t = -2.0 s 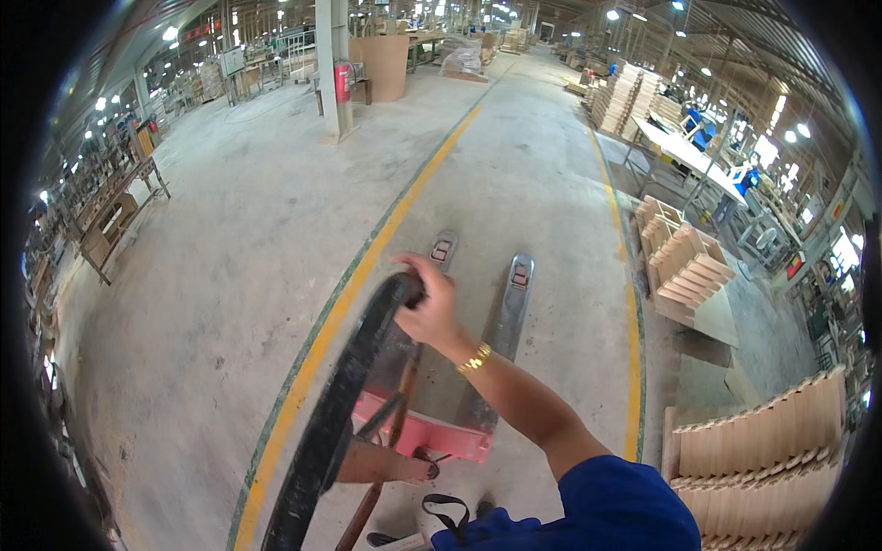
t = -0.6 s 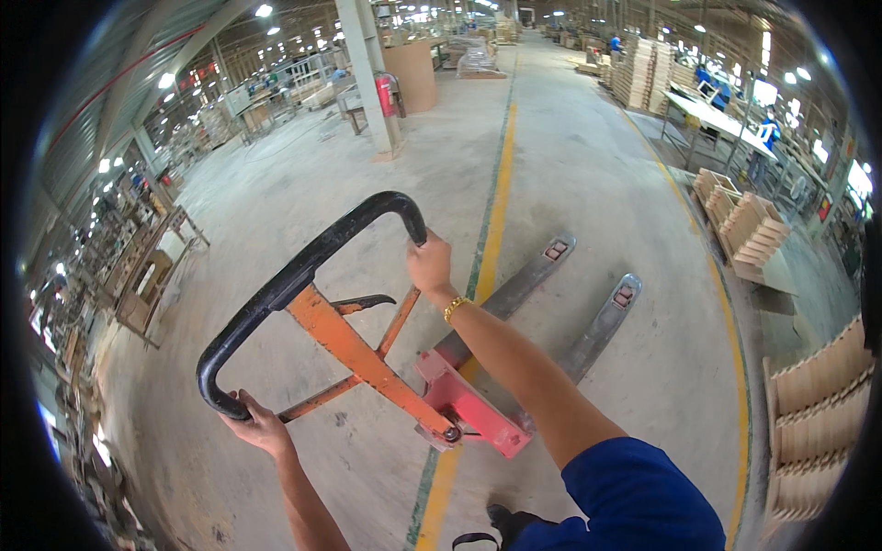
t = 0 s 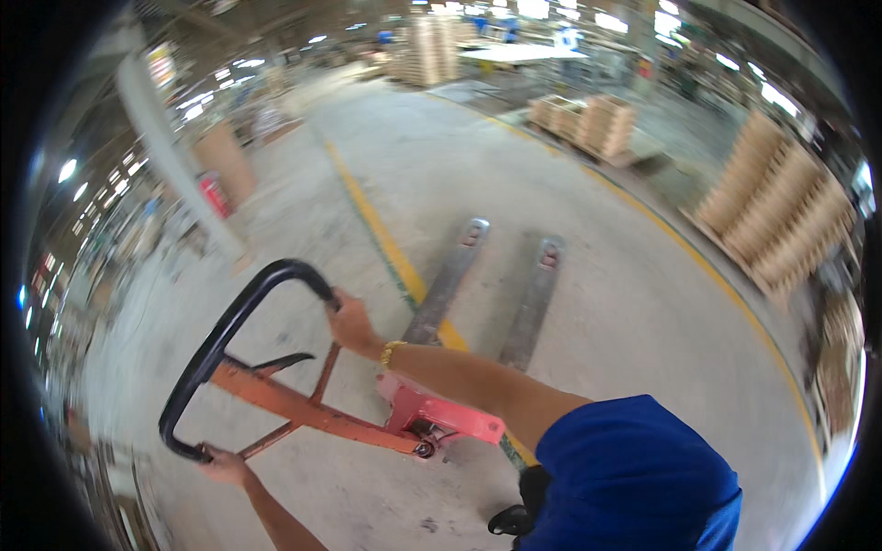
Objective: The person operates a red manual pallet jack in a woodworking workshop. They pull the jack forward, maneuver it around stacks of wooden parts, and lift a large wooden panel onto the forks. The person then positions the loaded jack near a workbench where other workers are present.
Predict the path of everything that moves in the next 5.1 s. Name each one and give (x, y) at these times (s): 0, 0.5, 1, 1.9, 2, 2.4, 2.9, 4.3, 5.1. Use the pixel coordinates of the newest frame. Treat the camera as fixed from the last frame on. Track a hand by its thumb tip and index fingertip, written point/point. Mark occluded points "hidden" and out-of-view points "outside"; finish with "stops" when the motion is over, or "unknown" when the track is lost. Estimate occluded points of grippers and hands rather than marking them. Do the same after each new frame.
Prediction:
red manual pallet jack: (434, 410) (388, 341) (322, 275) (354, 192) (356, 184) (390, 181) (459, 174) (631, 149) (670, 131)
left hand: (199, 441)/(196, 444) (188, 296)/(191, 302) (226, 226)/(223, 227) (342, 141)/(344, 140) (359, 140)/(361, 140) (413, 135)/(416, 135) (474, 121)/(476, 122) (623, 105)/(623, 105) (662, 96)/(662, 96)
right hand: (326, 300)/(324, 297) (291, 235)/(293, 226) (297, 185)/(303, 181) (326, 180)/(331, 170) (344, 176)/(345, 172) (408, 172)/(411, 171) (481, 155)/(483, 153) (680, 137)/(680, 136) (708, 121)/(708, 119)

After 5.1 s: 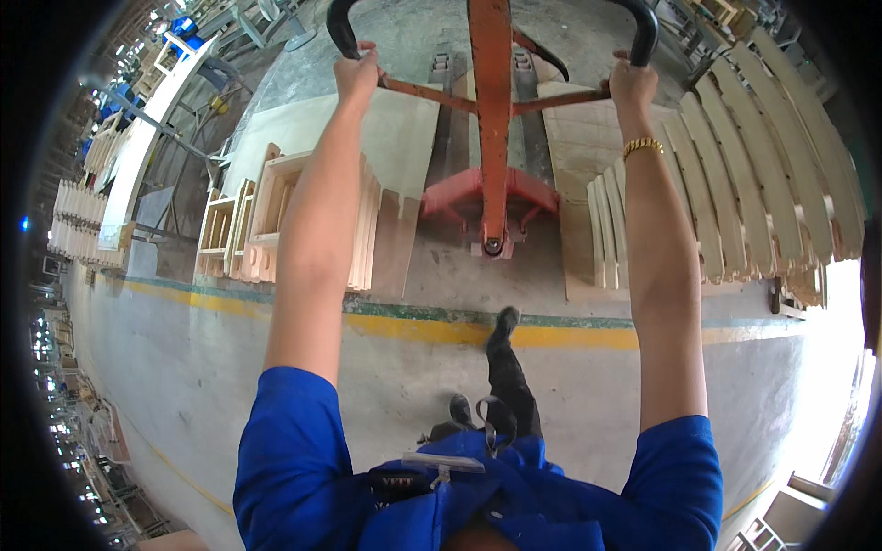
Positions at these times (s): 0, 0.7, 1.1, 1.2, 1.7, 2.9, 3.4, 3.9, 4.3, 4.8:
red manual pallet jack: (491, 190) (511, 69) (492, 34) (492, 21) (464, 5) (485, 34) (474, 14) outside outside outside
left hand: (376, 49)/(377, 46) (384, 10)/(386, 7) (382, 19)/(378, 18) (371, 26)/(363, 28) (390, 10)/(389, 9) outside outside outside outside outside
right hand: (621, 64)/(611, 54) (595, 7)/(589, 3) (598, 24)/(598, 20) (615, 38)/(614, 35) (624, 25)/(633, 22) outside outside outside outside outside

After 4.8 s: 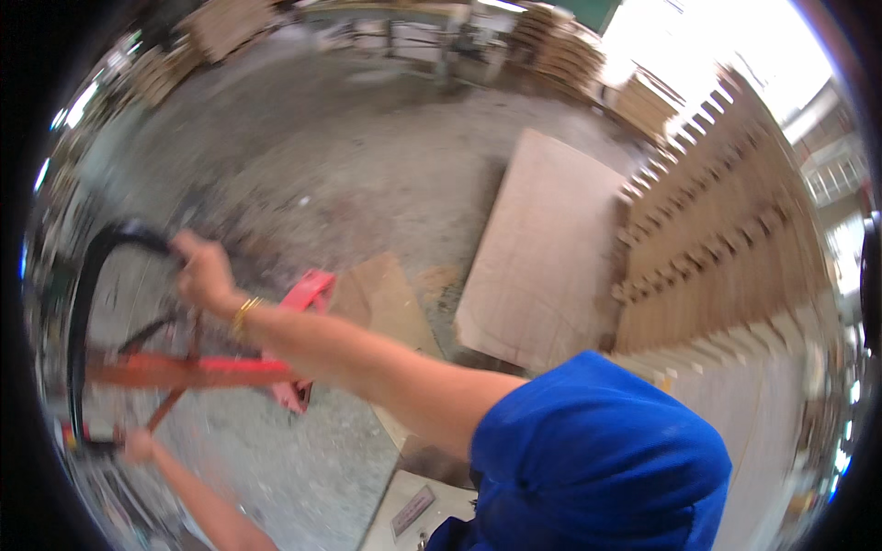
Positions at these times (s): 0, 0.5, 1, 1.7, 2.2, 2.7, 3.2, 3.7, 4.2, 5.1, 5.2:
red manual pallet jack: (283, 361) (207, 277) (163, 192) (169, 130) (159, 123) (139, 128) (129, 129) (122, 148) (103, 152) (91, 177) (89, 183)
left hand: (121, 423)/(121, 428) (94, 337)/(93, 343) (92, 232)/(93, 231) (124, 120)/(123, 122) (119, 118)/(116, 120) (92, 156)/(92, 156) (91, 145)/(90, 146) (92, 138)/(90, 138) (89, 141)/(88, 142) (82, 154)/(80, 153) (81, 161)/(79, 162)
right hand: (190, 267)/(178, 247) (159, 221)/(154, 208) (158, 139)/(158, 138) (192, 50)/(192, 52) (165, 62)/(164, 64) (134, 93)/(135, 94) (128, 93)/(128, 94) (123, 95)/(124, 95) (99, 120)/(98, 123) (67, 181)/(69, 184) (65, 189)/(68, 192)

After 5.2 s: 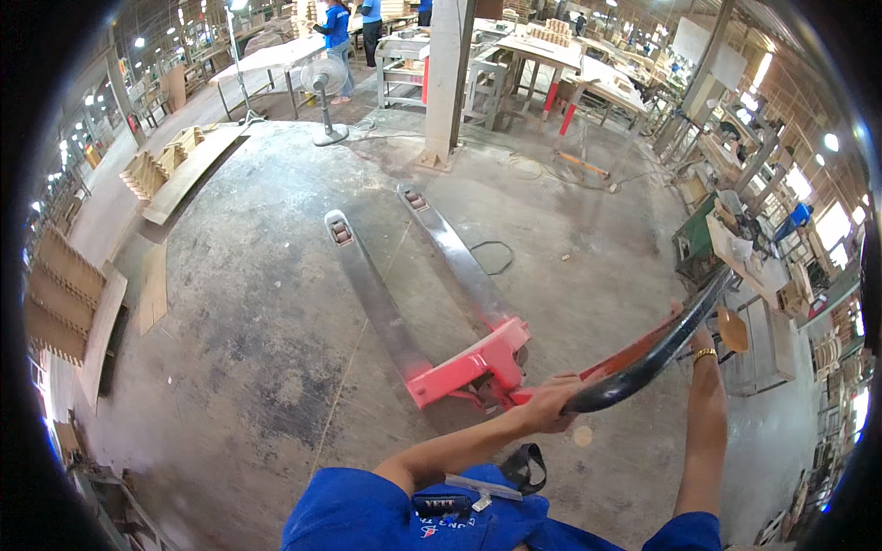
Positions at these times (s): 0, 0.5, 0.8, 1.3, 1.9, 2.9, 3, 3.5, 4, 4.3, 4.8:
red manual pallet jack: (471, 365) (504, 305) (515, 256) (435, 254) (352, 236) (261, 205) (255, 202) (211, 208) (224, 179) (241, 154) (256, 147)
left hand: (574, 406)/(582, 397) (434, 324)/(437, 324) (418, 282)/(412, 282) (499, 244)/(491, 244) (295, 270)/(292, 273) (124, 295)/(124, 300) (119, 280)/(119, 285) (133, 225)/(134, 224) (159, 167)/(162, 168) (181, 145)/(183, 144) (217, 114)/(221, 114)
right hand: (670, 302)/(667, 313) (606, 253)/(594, 253) (557, 207)/(544, 210) (452, 135)/(455, 140) (352, 148)/(345, 151) (194, 187)/(195, 188) (190, 187)/(191, 183) (198, 161)/(200, 162) (197, 144)/(200, 140) (207, 129)/(212, 126) (259, 104)/(258, 105)

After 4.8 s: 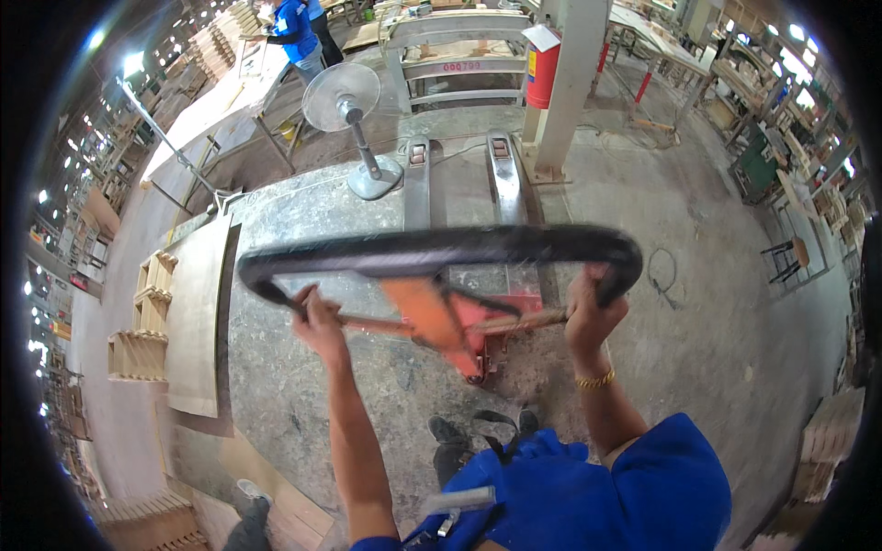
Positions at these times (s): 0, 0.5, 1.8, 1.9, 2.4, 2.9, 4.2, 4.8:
red manual pallet jack: (471, 314) (410, 283) (422, 252) (420, 256) (514, 249) (452, 237) stops
left hand: (312, 294)/(315, 287) (356, 211)/(358, 211) (382, 215)/(381, 218) (369, 218)/(373, 220) (321, 210)/(323, 211) (456, 379)/(460, 386) (493, 182)/(490, 193) (430, 137)/(430, 143)
right hand: (588, 271)/(583, 274) (607, 178)/(601, 174) (597, 141)/(591, 138) (594, 142)/(589, 139) (537, 144)/(534, 148) (657, 408)/(656, 414) (596, 159)/(594, 161) (515, 104)/(515, 107)

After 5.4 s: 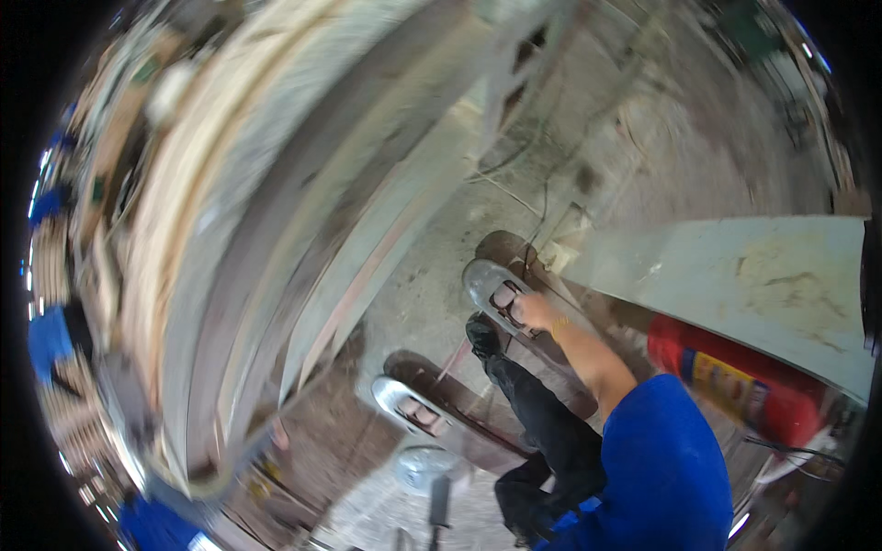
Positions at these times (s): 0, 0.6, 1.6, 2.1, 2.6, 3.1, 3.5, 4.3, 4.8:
red manual pallet jack: (517, 386) (517, 386) (517, 386) (517, 386) (517, 386) (517, 386) (517, 386) (517, 386) outside
pale green air hose: (507, 193) (497, 177) outside hidden (206, 522) (206, 522) (206, 522) hidden hidden
left hand: (466, 501)/(469, 500) (423, 415)/(426, 419) outside unknown
right hand: (517, 307)/(518, 304) (503, 184)/(515, 179) (794, 82)/(781, 83) unknown

